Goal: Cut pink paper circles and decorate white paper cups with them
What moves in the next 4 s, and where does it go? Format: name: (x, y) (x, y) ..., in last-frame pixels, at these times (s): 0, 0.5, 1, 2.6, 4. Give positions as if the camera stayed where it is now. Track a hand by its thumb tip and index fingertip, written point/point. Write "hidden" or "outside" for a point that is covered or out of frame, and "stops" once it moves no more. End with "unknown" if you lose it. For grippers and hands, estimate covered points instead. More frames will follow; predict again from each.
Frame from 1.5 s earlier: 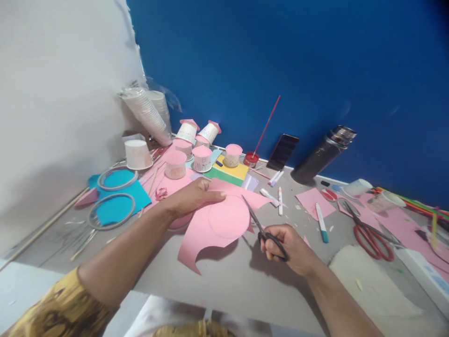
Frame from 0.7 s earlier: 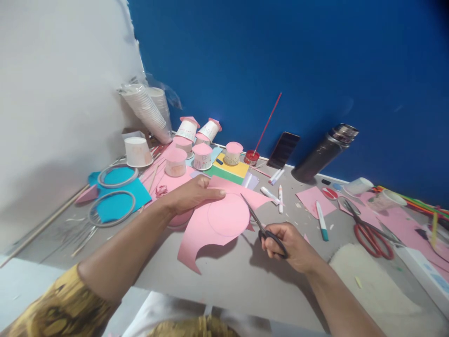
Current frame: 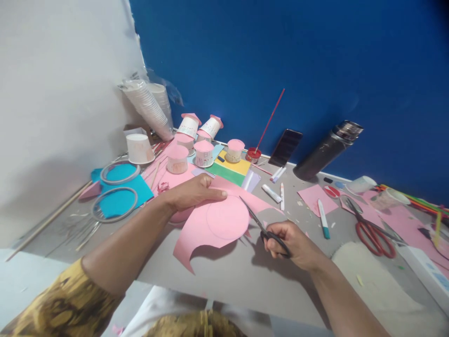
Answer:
black-handled scissors: (265, 232) (265, 235) (264, 235) (277, 225) (275, 223)
pink paper circle: (227, 217) (225, 220) (225, 222) (249, 196) (245, 202)
large pink paper offcut: (192, 234) (188, 236) (185, 237) (206, 198) (204, 191)
left hand: (228, 197)/(212, 194) (229, 202)/(211, 194) (230, 205)/(212, 197) (260, 207)/(248, 214) (250, 210)/(237, 230)
right hand: (261, 243)/(273, 253) (262, 248)/(273, 255) (261, 248)/(274, 254) (290, 234)/(269, 239) (285, 232)/(266, 241)

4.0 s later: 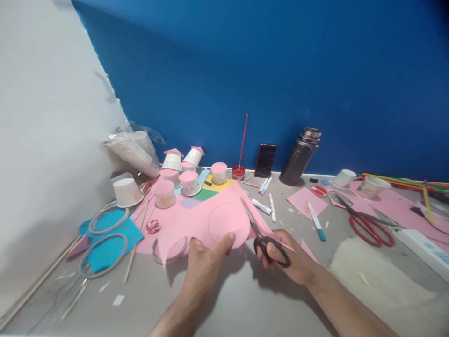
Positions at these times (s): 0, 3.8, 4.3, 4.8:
pink paper circle: (229, 224) (220, 230) stops
small pointed pink paper scrap: hidden (240, 251) (236, 261) (235, 262)
left hand: (234, 231)/(225, 255) (223, 238)/(214, 231) (223, 240)/(212, 235) (223, 242)/(212, 242)
right hand: (267, 246)/(259, 260) (264, 260)/(262, 270) stops

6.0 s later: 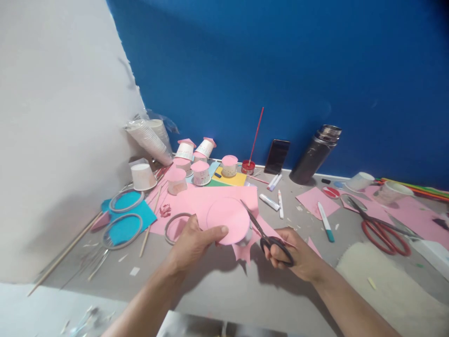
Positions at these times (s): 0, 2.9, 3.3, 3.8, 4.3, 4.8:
black-handled scissors: (266, 239) (265, 244) (265, 245) (264, 247) (264, 249) (264, 251)
pink paper circle: (228, 221) hidden (227, 233) (224, 233) (222, 236) (222, 241)
large pink paper offcut: (196, 201) hidden (202, 199) (207, 197) (210, 199) (214, 201)
small pointed pink paper scrap: (243, 253) hidden (258, 285) (246, 286) (246, 290) (244, 292)
right hand: (264, 256)/(272, 260) (266, 259)/(270, 266) (262, 261)/(270, 265) (262, 263)/(269, 266) (262, 267)/(270, 270) (263, 268)/(268, 270)

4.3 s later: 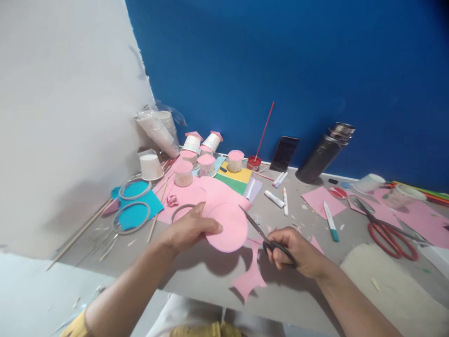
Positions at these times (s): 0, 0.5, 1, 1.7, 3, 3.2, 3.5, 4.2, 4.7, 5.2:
pink paper circle: (227, 227) (227, 233) (225, 235) (225, 239) (223, 232) (225, 232) (224, 232) (224, 234) (223, 236) (224, 240)
large pink paper offcut: (216, 191) (220, 193) (220, 193) (223, 196) (236, 197) (238, 197) (237, 196) (241, 199) (242, 202) (246, 206)
small pointed pink paper scrap: (250, 280) (248, 282) (247, 289) (218, 275) hidden hidden hidden hidden hidden hidden
left hand: (222, 230)/(226, 206) (223, 234)/(226, 213) (219, 235)/(221, 217) (218, 240)/(216, 223) (226, 220)/(226, 223) (228, 216)/(226, 223) (227, 217)/(224, 224) (228, 219)/(223, 227) (227, 221)/(221, 231) (228, 225)/(219, 235)

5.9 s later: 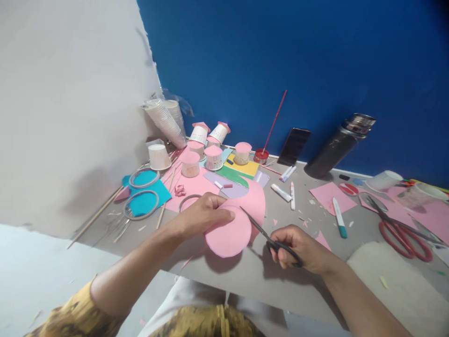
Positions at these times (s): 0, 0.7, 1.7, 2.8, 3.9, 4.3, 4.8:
pink paper circle: (229, 231) (227, 231) (232, 220) (230, 226) (225, 226) stops
large pink paper offcut: (255, 201) (255, 203) (260, 202) (263, 212) (257, 225) (255, 234) (252, 239)
left hand: (235, 219)/(220, 225) (234, 216)/(225, 226) (235, 214)/(233, 221) (229, 222)/(225, 229) (227, 220)/(225, 226) (229, 222)/(226, 230) (229, 222)/(227, 230)
right hand: (275, 260)/(277, 263) (276, 255)/(282, 260) (274, 250)/(277, 256) (276, 254)/(276, 260) (270, 256)/(278, 261) stops

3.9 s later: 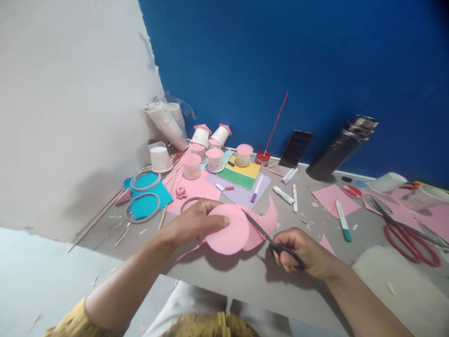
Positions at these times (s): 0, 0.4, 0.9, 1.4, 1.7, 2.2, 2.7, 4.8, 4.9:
black-handled scissors: (273, 243) (273, 245) (273, 244) (274, 245) (273, 246) (272, 247) (273, 244) outside outside
pink paper circle: (228, 229) (231, 233) (229, 232) (231, 236) (228, 236) (227, 238) (229, 241) (183, 257) (181, 264)
large pink paper offcut: (260, 228) (258, 238) (256, 242) (257, 247) (256, 247) (253, 246) (254, 247) outside outside
left hand: (230, 223)/(227, 230) (232, 225)/(229, 233) (232, 225)/(230, 233) (235, 227)/(232, 234) (233, 229)/(231, 233) (233, 231)/(229, 237) (235, 233)/(231, 239) (184, 248)/(183, 250) (186, 258)/(185, 262)
right hand: (274, 261)/(282, 266) (275, 263)/(282, 267) (273, 262)/(280, 267) (274, 264)/(279, 268) (273, 266)/(278, 268) (274, 270)/(280, 271) (274, 260)/(281, 265) outside outside/(362, 333)

